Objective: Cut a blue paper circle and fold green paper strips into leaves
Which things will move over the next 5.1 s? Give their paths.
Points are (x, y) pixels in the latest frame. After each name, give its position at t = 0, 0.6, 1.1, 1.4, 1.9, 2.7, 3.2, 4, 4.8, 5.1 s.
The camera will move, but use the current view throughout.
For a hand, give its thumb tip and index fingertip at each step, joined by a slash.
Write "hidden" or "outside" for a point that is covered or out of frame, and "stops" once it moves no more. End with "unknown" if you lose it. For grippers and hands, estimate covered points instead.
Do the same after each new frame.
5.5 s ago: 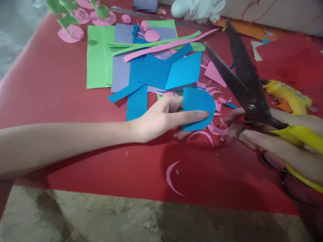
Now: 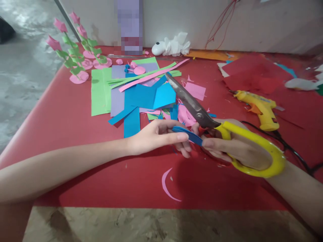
blue paper circle: (188, 135) (192, 135) (193, 133) (198, 136) (186, 146) (187, 136) (184, 133) (184, 132) (173, 110) (177, 115)
large yellow-handled scissors: (206, 120) (221, 110) (222, 107) (224, 106) (216, 118) (213, 118) (215, 111) (225, 107) (210, 127) (208, 128)
left hand: (194, 133)/(190, 140) (186, 147)/(195, 135) (187, 134)/(180, 147) (185, 130)/(187, 144) (192, 155)/(195, 138) (191, 147)/(188, 154) (181, 137)/(198, 128) (194, 135)/(180, 131) (177, 107)/(170, 104) (186, 114)/(179, 106)
right hand: (195, 143)/(194, 139) (202, 119)/(215, 139) (199, 117)/(221, 132) (201, 117)/(224, 135) (192, 129)/(199, 136) (189, 131)/(217, 152) (194, 125)/(201, 144) (203, 127)/(199, 121) (198, 137)/(196, 137) (198, 138)/(193, 136)

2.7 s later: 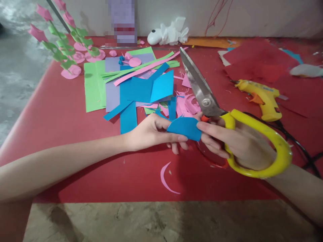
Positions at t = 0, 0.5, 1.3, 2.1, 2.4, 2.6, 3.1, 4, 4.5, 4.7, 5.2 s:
blue paper circle: (185, 128) (182, 126) (182, 124) (169, 102) (174, 107) (175, 111) (173, 109) (174, 116) (171, 110) stops
large yellow-handled scissors: (212, 108) (215, 101) (225, 96) (209, 119) (207, 120) (208, 122) (210, 122) (214, 120) (212, 122) (211, 122) (208, 123)
left hand: (189, 140)/(187, 147) (179, 130)/(197, 120) (192, 128)/(177, 124) (174, 98)/(167, 96) (183, 105)/(176, 98) (185, 110)/(186, 121) (181, 107)/(186, 128) (193, 117)/(185, 136) (182, 108)/(190, 130) (185, 109)/(193, 130) (188, 108)/(192, 127)
right hand: (187, 123)/(216, 144) (192, 117)/(200, 137) (202, 118)/(197, 113) (197, 129)/(195, 130) (196, 131)/(192, 129) (196, 134)/(192, 131) (198, 132)/(198, 133) (205, 133)/(201, 132) (206, 132)/(203, 134) (205, 133)/(203, 135) (200, 132)/(200, 137)

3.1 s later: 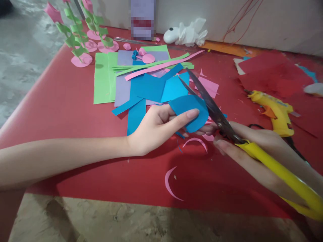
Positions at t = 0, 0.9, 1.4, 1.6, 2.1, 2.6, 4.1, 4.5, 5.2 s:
blue paper circle: (190, 112) (193, 119) (190, 113) (190, 114) (189, 114) (189, 115) (185, 112) (187, 120) (182, 109)
left hand: (199, 111)/(203, 134) (218, 124)/(201, 143) (203, 113)/(210, 137) (208, 114)/(213, 138) (213, 113)/(212, 135) (216, 114)/(210, 137) (201, 111)/(183, 135) (211, 121)/(179, 141) (192, 100)/(176, 136)
right hand: (213, 139)/(210, 140) (220, 142)/(214, 140) (221, 141)/(217, 142) (221, 141)/(217, 143) (216, 140)/(214, 145) (216, 139)/(217, 148) (217, 140)/(212, 142) (215, 142)/(212, 146) (217, 142)/(218, 147)

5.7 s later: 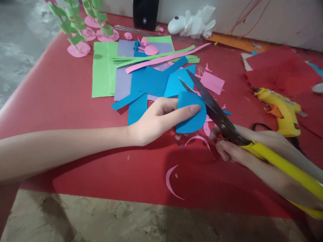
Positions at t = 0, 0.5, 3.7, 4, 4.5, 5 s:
blue paper circle: (191, 112) (191, 113) (202, 104) (202, 104) (198, 101) (196, 101)
large yellow-handled scissors: (229, 131) (228, 132) hidden (241, 132) stops
left hand: (205, 104)/(184, 133) (202, 105)/(185, 136) (221, 106)/(205, 129) (219, 105)/(205, 128) (212, 104)/(192, 125) (232, 100)/(183, 121)
right hand: (220, 141)/(219, 149) (218, 140)/(211, 145) unknown

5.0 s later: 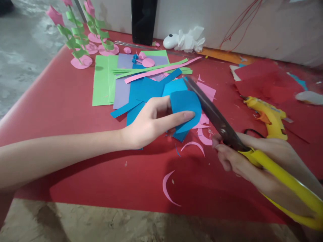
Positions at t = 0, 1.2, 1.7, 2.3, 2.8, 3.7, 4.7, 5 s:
blue paper circle: (186, 112) (189, 117) (191, 124) (187, 120) (189, 120) (189, 121) stops
large yellow-handled scissors: (230, 137) (228, 138) (225, 139) stops
left hand: (214, 112)/(176, 129) (207, 120)/(178, 137) (210, 126)/(181, 141) (204, 114)/(175, 139) (199, 114)/(181, 141) (199, 114)/(180, 140) (206, 114)/(182, 144) (205, 117)/(181, 144)
right hand: (220, 148)/(214, 152) (214, 145)/(208, 152) (213, 147)/(207, 152) (214, 149)/(210, 154) (213, 149)/(213, 158) (214, 151)/(212, 161) (209, 148)/(202, 154) (208, 148)/(208, 158)

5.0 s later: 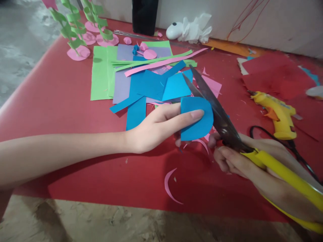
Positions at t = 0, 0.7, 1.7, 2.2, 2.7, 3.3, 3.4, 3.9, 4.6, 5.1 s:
blue paper circle: (196, 118) (204, 125) (206, 126) (204, 121) (202, 119) (193, 134) (191, 138) (113, 101) (85, 80) (87, 80)
large yellow-handled scissors: (231, 136) (267, 114) (237, 118) (234, 119) (237, 114) (223, 118) (218, 125) (232, 99) (222, 99) (222, 101)
left hand: (214, 111)/(186, 141) (200, 136)/(241, 126) (200, 141)/(222, 106) (192, 123)/(207, 103) (198, 109)/(198, 109) (209, 135)/(202, 128) (206, 138)/(201, 133) (125, 94)/(118, 94) (92, 83)/(93, 76) (80, 82)/(92, 77)
right hand: (215, 146)/(213, 156) (235, 128)/(238, 161) (210, 136)/(212, 141) (209, 132)/(216, 142) (211, 125)/(226, 142) (205, 130)/(209, 137) (202, 138)/(203, 142) (224, 109)/(228, 108) (222, 109)/(229, 105) (217, 113)/(227, 106)

